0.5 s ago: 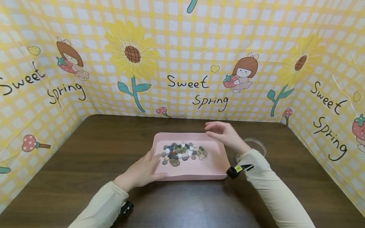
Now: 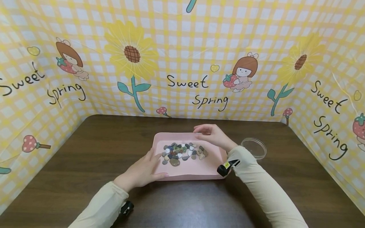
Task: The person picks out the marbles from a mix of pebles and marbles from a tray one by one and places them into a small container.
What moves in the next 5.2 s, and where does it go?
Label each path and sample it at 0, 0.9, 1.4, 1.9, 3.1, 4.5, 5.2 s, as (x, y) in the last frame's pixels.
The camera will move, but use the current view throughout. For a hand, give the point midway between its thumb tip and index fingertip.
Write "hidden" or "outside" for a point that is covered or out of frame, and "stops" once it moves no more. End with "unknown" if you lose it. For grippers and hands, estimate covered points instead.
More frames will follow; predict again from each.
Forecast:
teal glass marble: hidden hidden hidden (185, 150) (184, 150) (191, 142) (198, 139)
right hand: (189, 134) (179, 144) (179, 149) (179, 151) (178, 150) (186, 141) (193, 139)

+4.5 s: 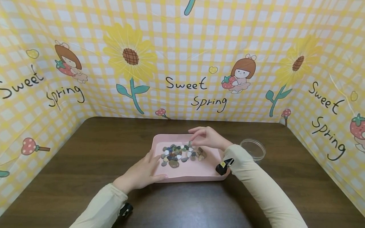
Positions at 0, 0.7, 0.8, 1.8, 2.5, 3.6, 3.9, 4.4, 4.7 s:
teal glass marble: (190, 144) (197, 141) (198, 140) (213, 138) (226, 137) (250, 142) (254, 145) (258, 145) (258, 145)
right hand: (184, 142) (192, 140) (193, 140) (207, 138) (221, 138) (244, 141) (247, 143) (250, 144) (251, 144)

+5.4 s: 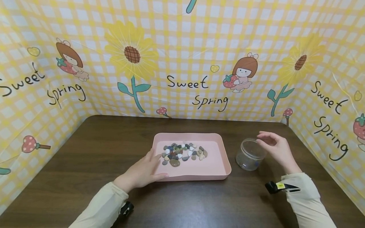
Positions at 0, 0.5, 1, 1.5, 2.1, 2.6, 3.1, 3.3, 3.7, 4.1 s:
right hand: (250, 138) (228, 131) (205, 132) (188, 136) (181, 138) (179, 146) (179, 148) (180, 149) (179, 146) (182, 142)

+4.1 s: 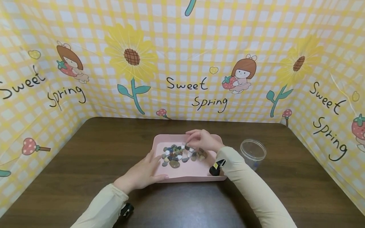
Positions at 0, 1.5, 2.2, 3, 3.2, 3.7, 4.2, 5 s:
green glass marble: (186, 144) (201, 137) (213, 136) (231, 139) (236, 139) (246, 144) (254, 145) (260, 147)
right hand: (181, 143) (196, 136) (207, 137) (225, 138) (230, 139) (240, 142) (248, 143) (253, 146)

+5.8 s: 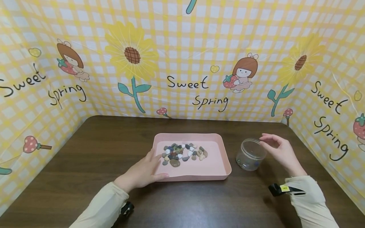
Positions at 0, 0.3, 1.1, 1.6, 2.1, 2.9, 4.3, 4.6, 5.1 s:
red glass marble: hidden hidden hidden hidden hidden (181, 151) (183, 147) (184, 145) (188, 143)
right hand: (252, 141) (242, 135) (202, 132) (186, 134) (180, 138) (175, 150) (177, 147) (178, 144) (182, 142)

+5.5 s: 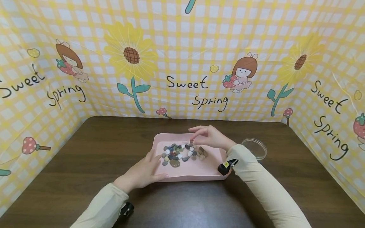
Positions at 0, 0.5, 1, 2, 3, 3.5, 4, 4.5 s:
red glass marble: (192, 141) (198, 139) (205, 138) (220, 138) (238, 141) (248, 143) (256, 145) (259, 144)
right hand: (186, 141) (192, 139) (199, 138) (214, 138) (232, 141) (241, 141) (248, 143) (252, 144)

